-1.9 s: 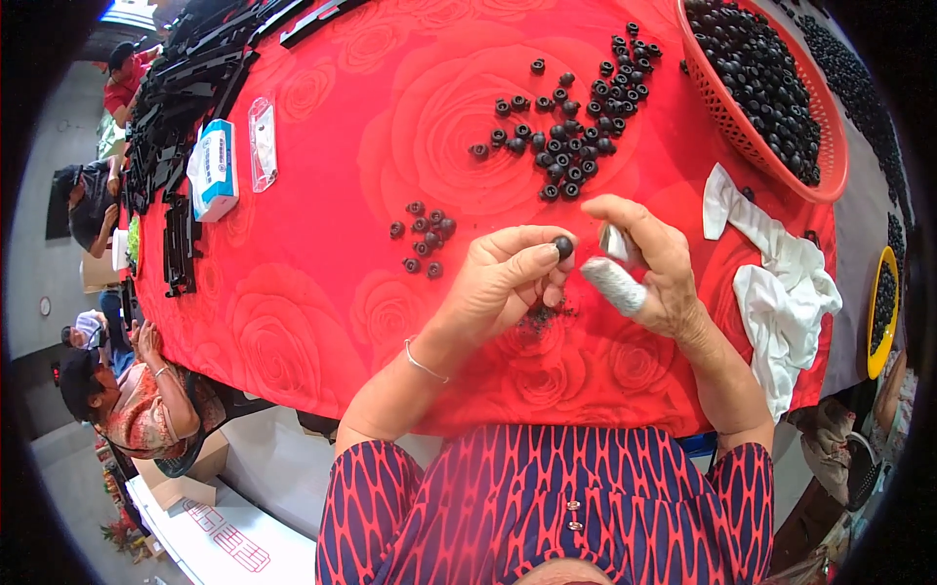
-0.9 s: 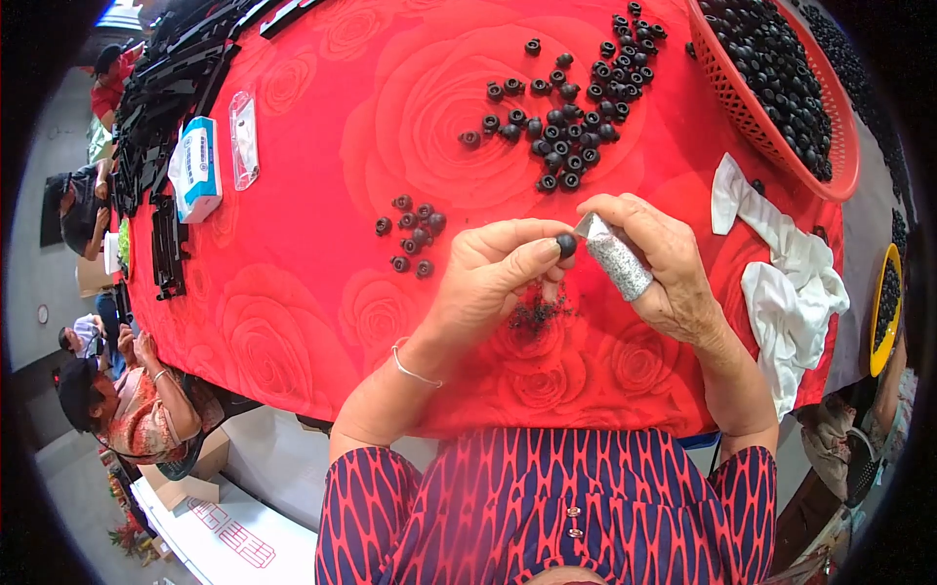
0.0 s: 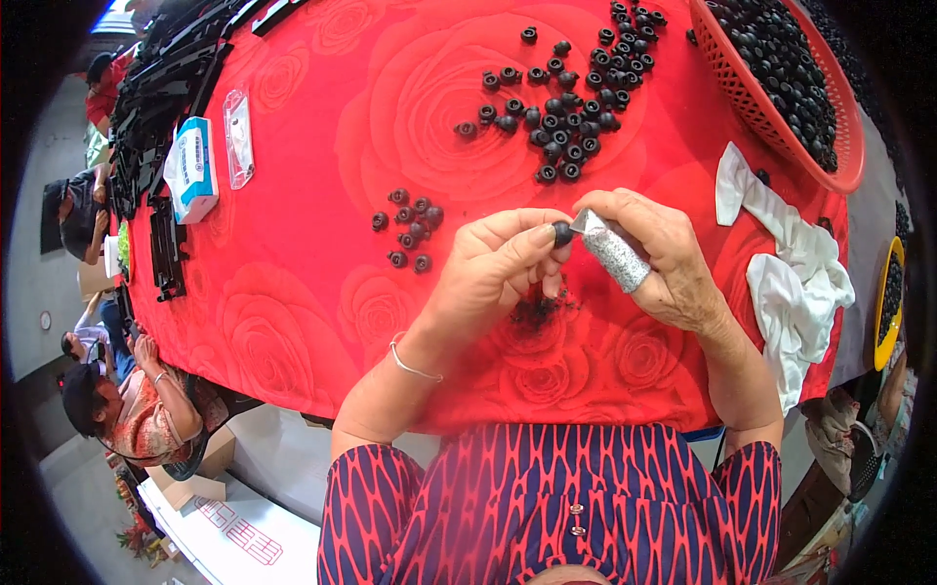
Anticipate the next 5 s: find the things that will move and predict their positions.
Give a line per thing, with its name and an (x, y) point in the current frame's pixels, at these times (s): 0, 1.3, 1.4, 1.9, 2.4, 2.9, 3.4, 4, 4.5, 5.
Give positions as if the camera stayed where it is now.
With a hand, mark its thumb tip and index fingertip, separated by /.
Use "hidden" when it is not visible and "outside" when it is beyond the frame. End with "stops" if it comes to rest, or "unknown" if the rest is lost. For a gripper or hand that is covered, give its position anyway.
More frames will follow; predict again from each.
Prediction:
small metal trimming knife: (586, 222) (587, 221) (589, 222) (604, 251) (599, 243) (586, 221) (587, 224) (585, 226) (584, 226) (605, 249)
right hand: (601, 247)/(584, 208) (599, 245)/(587, 204) (600, 245)/(587, 205) (591, 264)/(584, 213) (590, 271)/(585, 211) (600, 247)/(589, 199) (599, 249)/(587, 202) (600, 247)/(587, 202) (598, 245)/(586, 204) (587, 264)/(586, 206)

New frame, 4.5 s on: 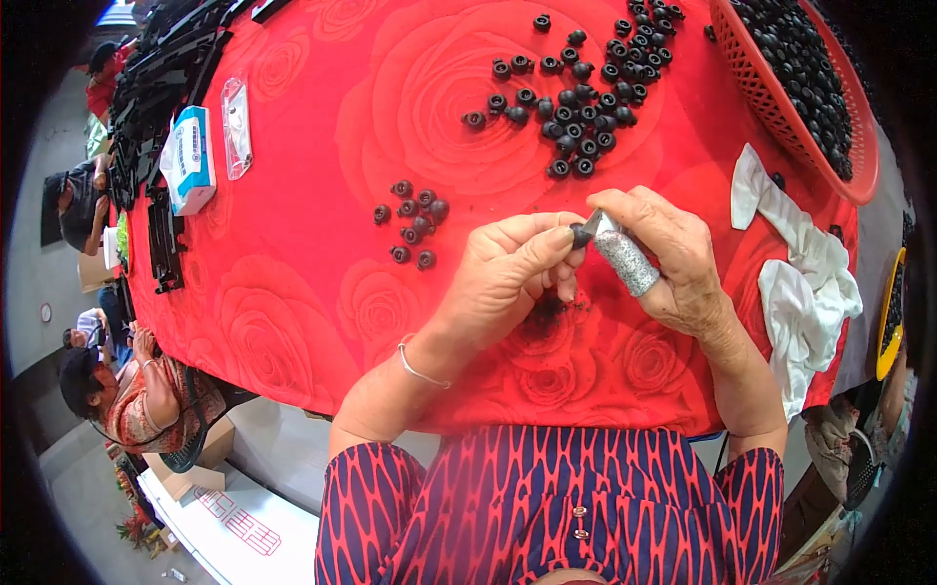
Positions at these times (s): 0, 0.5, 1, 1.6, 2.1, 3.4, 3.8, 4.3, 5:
small black round plastic cap: (580, 235) (578, 230) (576, 235) hidden hidden (456, 224) stops
small black round plastic cap: (558, 168) (558, 168) (558, 168) (558, 168) (573, 196) (583, 218) (589, 225) stops
small metal trimming knife: (597, 224) (619, 250) (604, 277) (604, 229) (637, 222) (622, 246) (611, 212) stops
left hand: (554, 233)/(583, 218) (550, 224)/(578, 215) (556, 229)/(576, 231) (531, 192)/(526, 169) (560, 204)/(562, 180) (569, 222)/(583, 201) (571, 227)/(587, 207) stops
right hand: (611, 244)/(600, 201) (599, 264)/(600, 204) (596, 272)/(593, 231) (599, 231)/(599, 199) (615, 234)/(619, 190) (606, 267)/(611, 207) (617, 236)/(613, 183) (617, 237)/(610, 189) (616, 236)/(607, 191)

